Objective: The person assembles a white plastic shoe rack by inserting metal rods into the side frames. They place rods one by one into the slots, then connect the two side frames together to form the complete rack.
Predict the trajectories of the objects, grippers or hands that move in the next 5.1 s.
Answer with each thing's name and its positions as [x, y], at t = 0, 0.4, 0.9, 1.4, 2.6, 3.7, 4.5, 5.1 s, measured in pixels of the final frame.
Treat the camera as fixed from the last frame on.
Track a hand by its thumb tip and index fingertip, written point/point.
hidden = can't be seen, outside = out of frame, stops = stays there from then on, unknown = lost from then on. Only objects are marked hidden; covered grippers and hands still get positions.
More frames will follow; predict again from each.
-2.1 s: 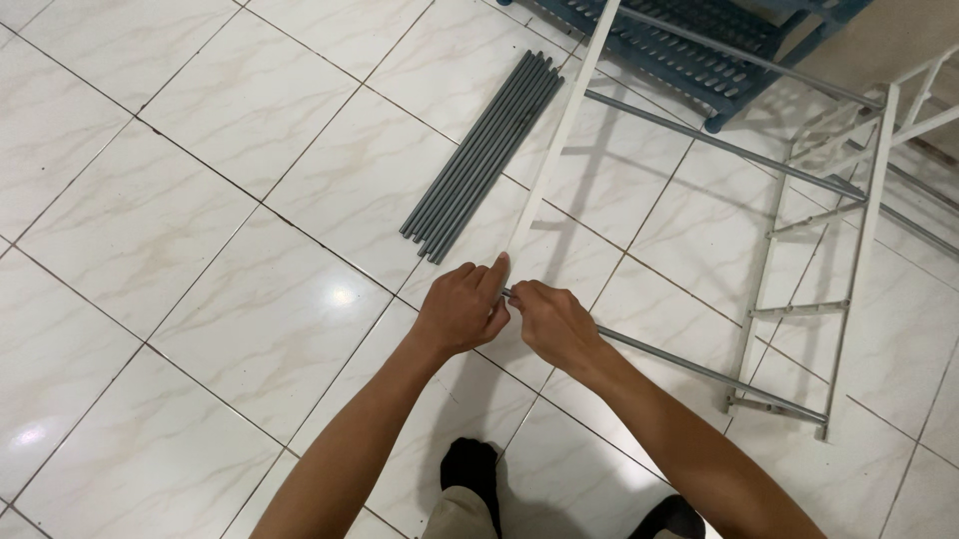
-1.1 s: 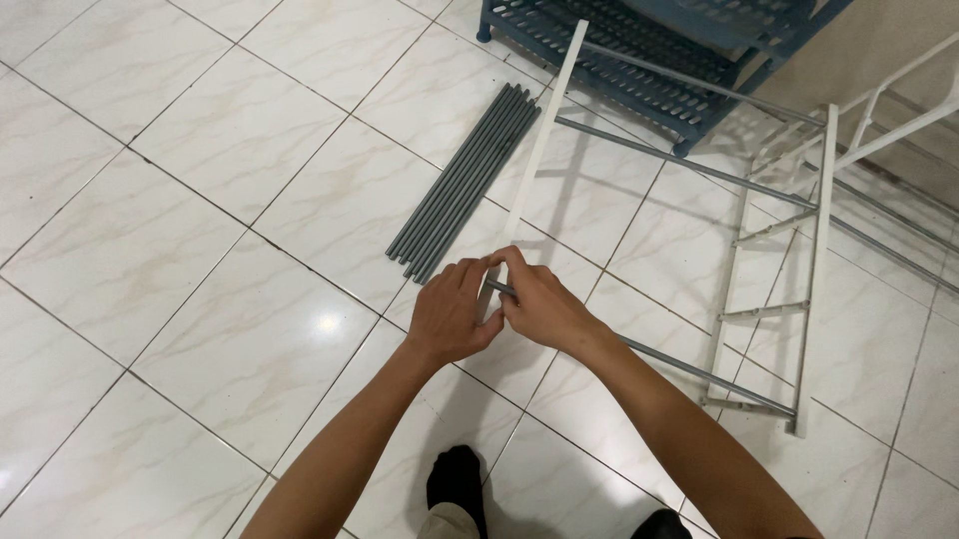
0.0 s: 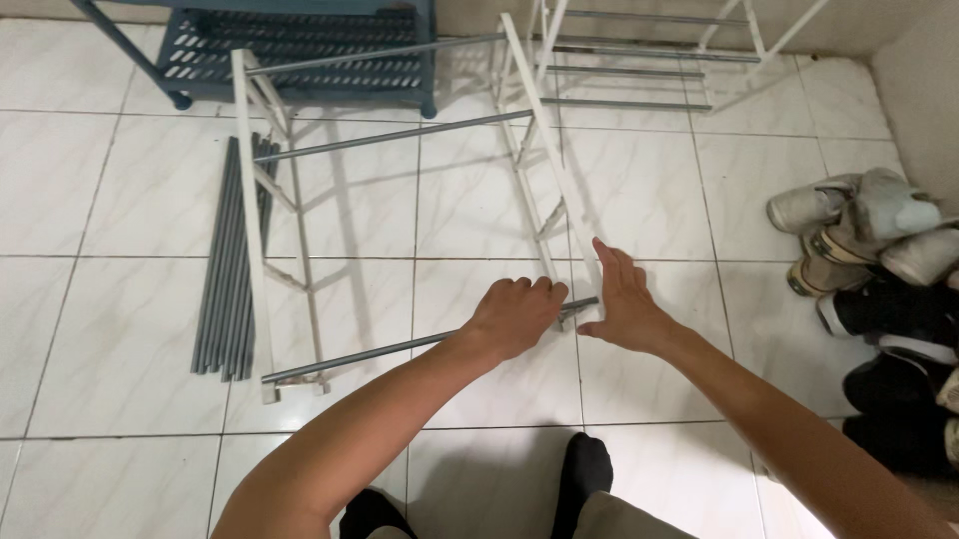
gray metal rod: [430, 340] [433, 337] [423, 340] [366, 313] [342, 234] [282, 268] stops
gray metal rod: [394, 136] [394, 136] [394, 136] [394, 136] [394, 136] [394, 136] [394, 136] [450, 183]
gray metal rod: [375, 54] [375, 54] [375, 54] [375, 54] [375, 54] [375, 54] [375, 54] [415, 94]
white plastic side frame: [274, 232] [274, 232] [274, 232] [274, 232] [274, 232] [293, 257] [296, 253] [339, 296]
white plastic side frame: [551, 180] [558, 164] [555, 164] [556, 158] [532, 187] stops
left hand: [529, 315]/[539, 303] [544, 313]/[547, 308] [547, 307]/[543, 312] [503, 302]/[488, 307] [281, 287]/[274, 277] [263, 315]/[256, 309] [271, 243]/[259, 227] [324, 294]/[297, 273]
right hand: [579, 333]/[596, 242] [595, 307]/[604, 264] [598, 302]/[603, 264] [599, 301]/[615, 252] [341, 232]/[327, 211] [253, 265]/[243, 214] [291, 250]/[285, 210] [341, 217]/[332, 208]

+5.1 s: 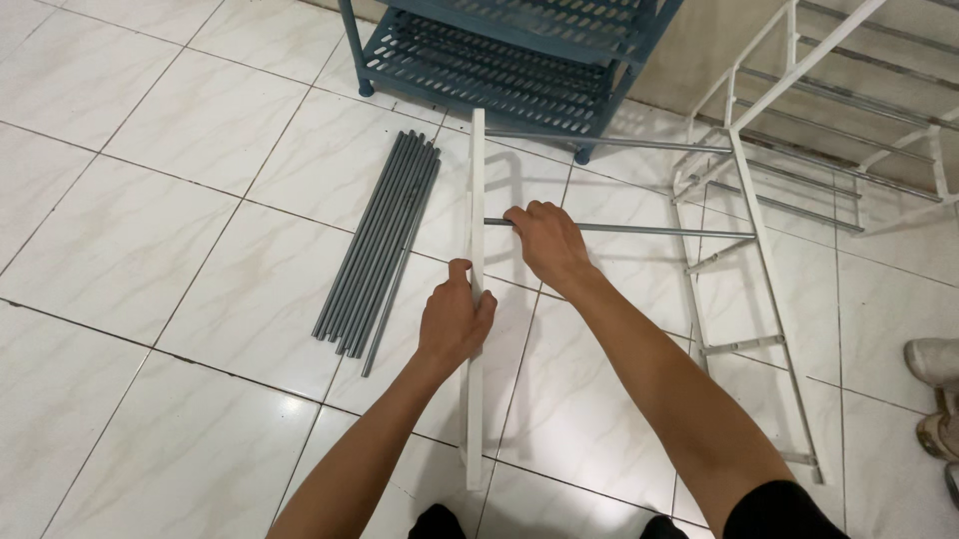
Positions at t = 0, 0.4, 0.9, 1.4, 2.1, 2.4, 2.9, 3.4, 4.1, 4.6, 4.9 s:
gray metal rod: [619, 228] [642, 268] [685, 293] [692, 290] stops
gray metal rod: [608, 141] [638, 178] [708, 201] [732, 190] [781, 201] stops
white plastic side frame: [475, 299] [488, 334] [522, 344] [528, 334] [528, 336] [527, 338] [526, 337] [527, 337] [525, 343] [535, 338] [536, 338]
white plastic side frame: [734, 302] [762, 347] [822, 364] [831, 338] [855, 348] stops
left hand: [487, 295]/[465, 268] [512, 275]/[492, 258] [550, 285]/[532, 254] [547, 286]/[541, 258] [548, 287]/[540, 256] [547, 286]/[537, 256] [547, 286]/[542, 258] [550, 287]/[537, 256] [548, 288]/[543, 260] stops
right hand: [519, 230]/[511, 220] [551, 267]/[535, 259] [591, 285]/[578, 278] [560, 278]/[563, 277] [564, 277]/[562, 271] [567, 278]/[556, 269] [557, 272]/[558, 277] [565, 286]/[559, 272] [567, 280]/[557, 275] [577, 281]/[577, 275] [570, 280]/[571, 274]

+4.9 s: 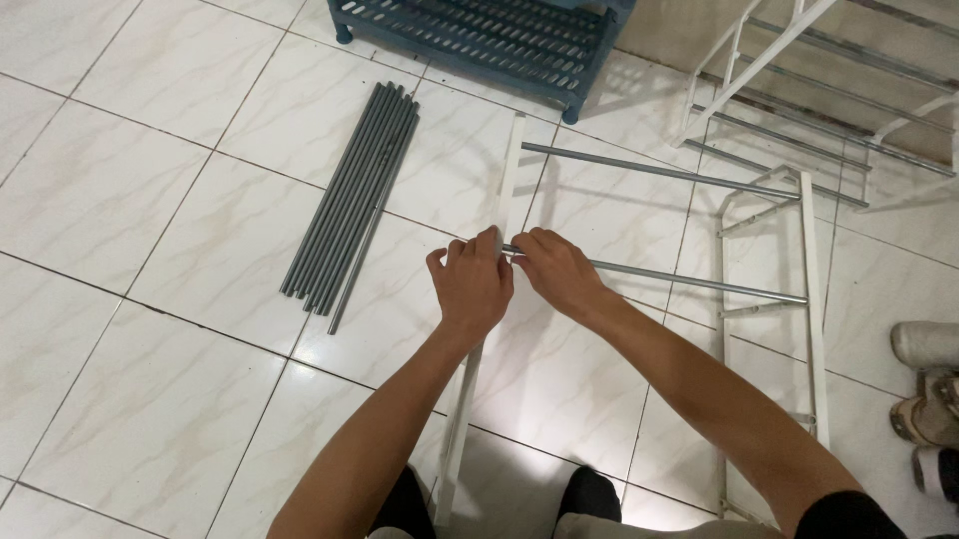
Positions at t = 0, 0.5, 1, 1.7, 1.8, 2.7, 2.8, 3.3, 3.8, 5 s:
gray metal rod: [653, 274] [653, 276] [658, 277] [641, 277] [624, 279] [559, 239] [555, 240] [544, 248] [538, 248] [534, 253]
white plastic side frame: [479, 317] [479, 319] [479, 317] [470, 319] [451, 324] [409, 277] stops
white plastic side frame: [769, 356] [769, 356] [769, 356] [769, 356] [769, 356] [769, 356] [769, 356] [739, 322] [731, 325] [708, 335]
left hand: [501, 265]/[492, 234] [500, 266]/[495, 234] [501, 267]/[496, 236] [497, 265]/[480, 223] [477, 263]/[468, 220] [592, 273]/[616, 240] [616, 282]/[645, 248] [633, 265]/[642, 260] [651, 268]/[631, 259] [636, 266]/[612, 265]
right hand: [518, 257]/[519, 251] [515, 256]/[505, 243] [521, 251]/[522, 257] [515, 256]/[504, 244] [502, 256]/[486, 242] [644, 265]/[643, 221] [680, 274]/[685, 224] [713, 285]/[734, 236] [706, 286]/[727, 236] [707, 284]/[727, 233]

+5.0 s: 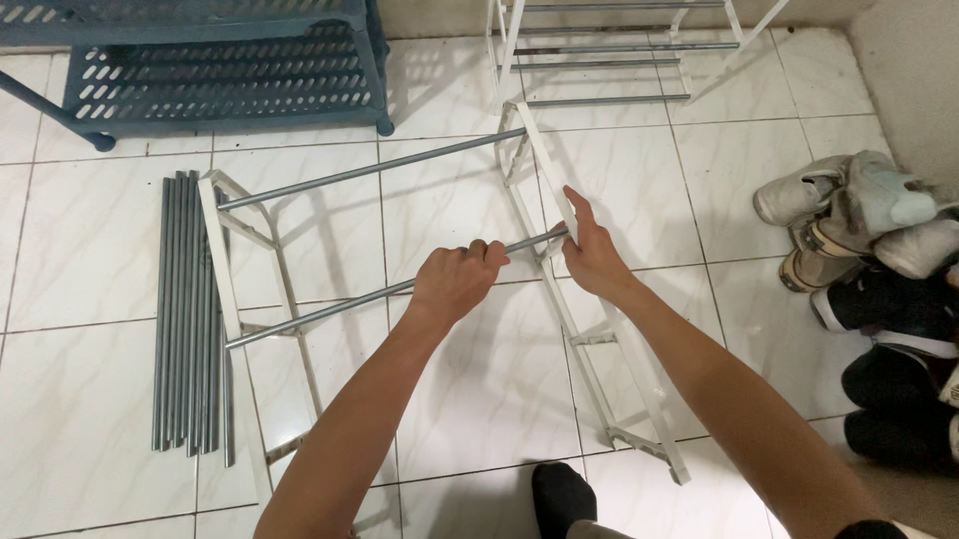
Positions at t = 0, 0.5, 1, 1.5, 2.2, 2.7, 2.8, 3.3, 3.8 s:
gray metal rod: [397, 287] [398, 290] [399, 290] [382, 313] [328, 276] [173, 308] [176, 325] [225, 333] [233, 333]
white plastic side frame: [273, 371] [273, 371] [273, 371] [273, 371] [273, 371] [271, 417] [275, 412] [263, 388] [258, 384]
left hand: [500, 256]/[477, 265] [498, 259]/[475, 268] [488, 263]/[472, 268] [463, 252]/[447, 272] [286, 345]/[264, 341] [179, 372]/[162, 356] [181, 371]/[164, 357] [228, 361]/[220, 354] [239, 364]/[230, 357]
right hand: [573, 243]/[569, 188] [573, 247]/[571, 195] [571, 242]/[570, 189] [546, 249]/[545, 224] [384, 163]/[382, 185] [211, 311]/[214, 274] [224, 320]/[226, 274] stops

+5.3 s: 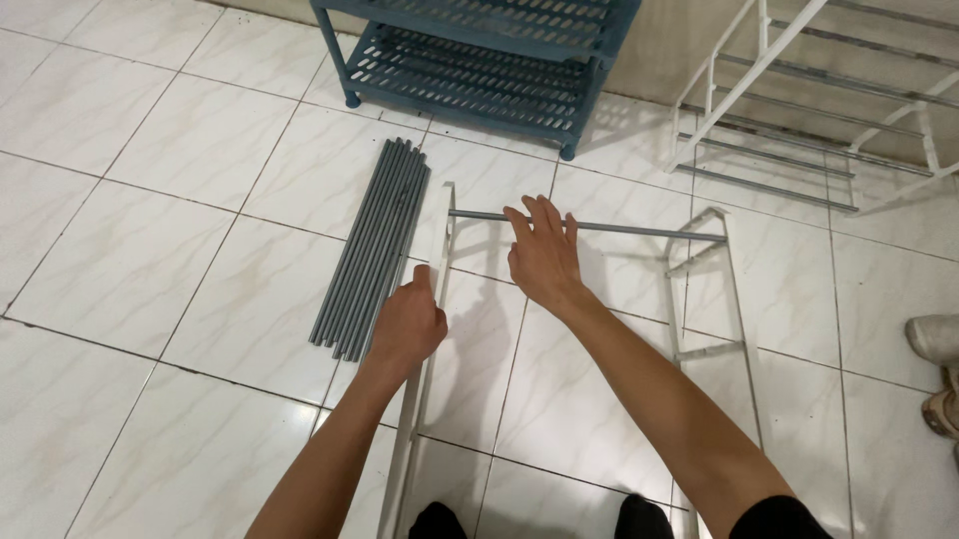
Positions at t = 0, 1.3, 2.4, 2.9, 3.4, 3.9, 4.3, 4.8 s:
gray metal rod: [587, 226] [586, 251] stops
left hand: [433, 310]/[424, 284] [442, 243]/[432, 212] stops
right hand: [519, 248]/[510, 211] [456, 235]/[451, 233] stops

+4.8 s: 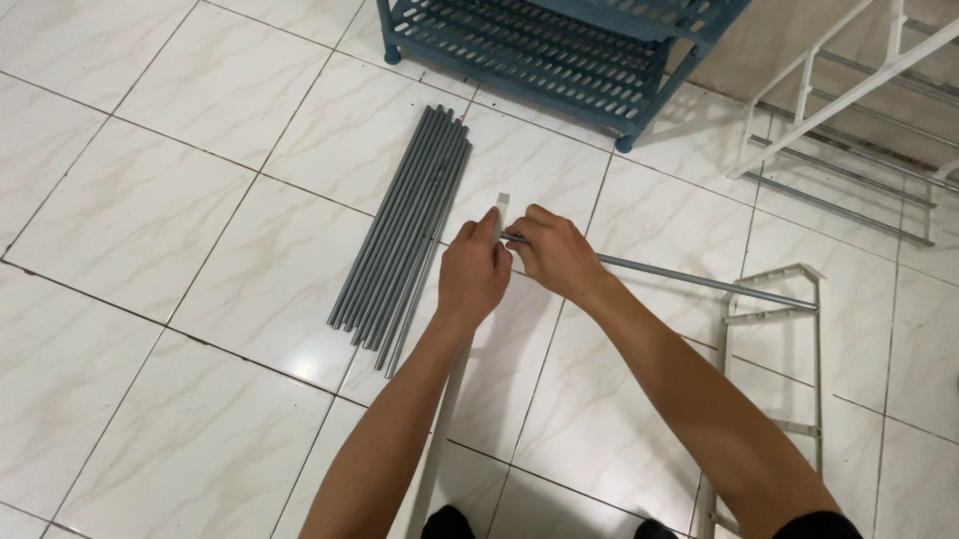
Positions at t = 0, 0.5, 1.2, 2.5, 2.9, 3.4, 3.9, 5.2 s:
gray metal rod: [658, 271] [649, 271] [660, 276] [574, 304] [597, 284] [622, 278] [645, 269] [615, 269]
white plastic side frame: [456, 370] [456, 377] [463, 381] [477, 342] [492, 319] [497, 322] [486, 304] [519, 295]
white plastic side frame: [770, 422] [770, 422] [770, 422] [735, 418] [743, 403] [756, 400] [772, 410] [785, 432]
left hand: [498, 247]/[492, 208] [503, 249]/[490, 206] [512, 262]/[505, 216] [482, 226]/[481, 209] [490, 207]/[483, 193] [466, 284]/[456, 241] [436, 271]/[442, 249] [582, 285]/[596, 245]
right hand: [516, 244]/[511, 236] [520, 245]/[514, 235] [560, 270]/[547, 228] [579, 288]/[583, 262] [528, 309]/[530, 275] [525, 293]/[534, 272] [576, 274]/[565, 256] [767, 299]/[785, 245]

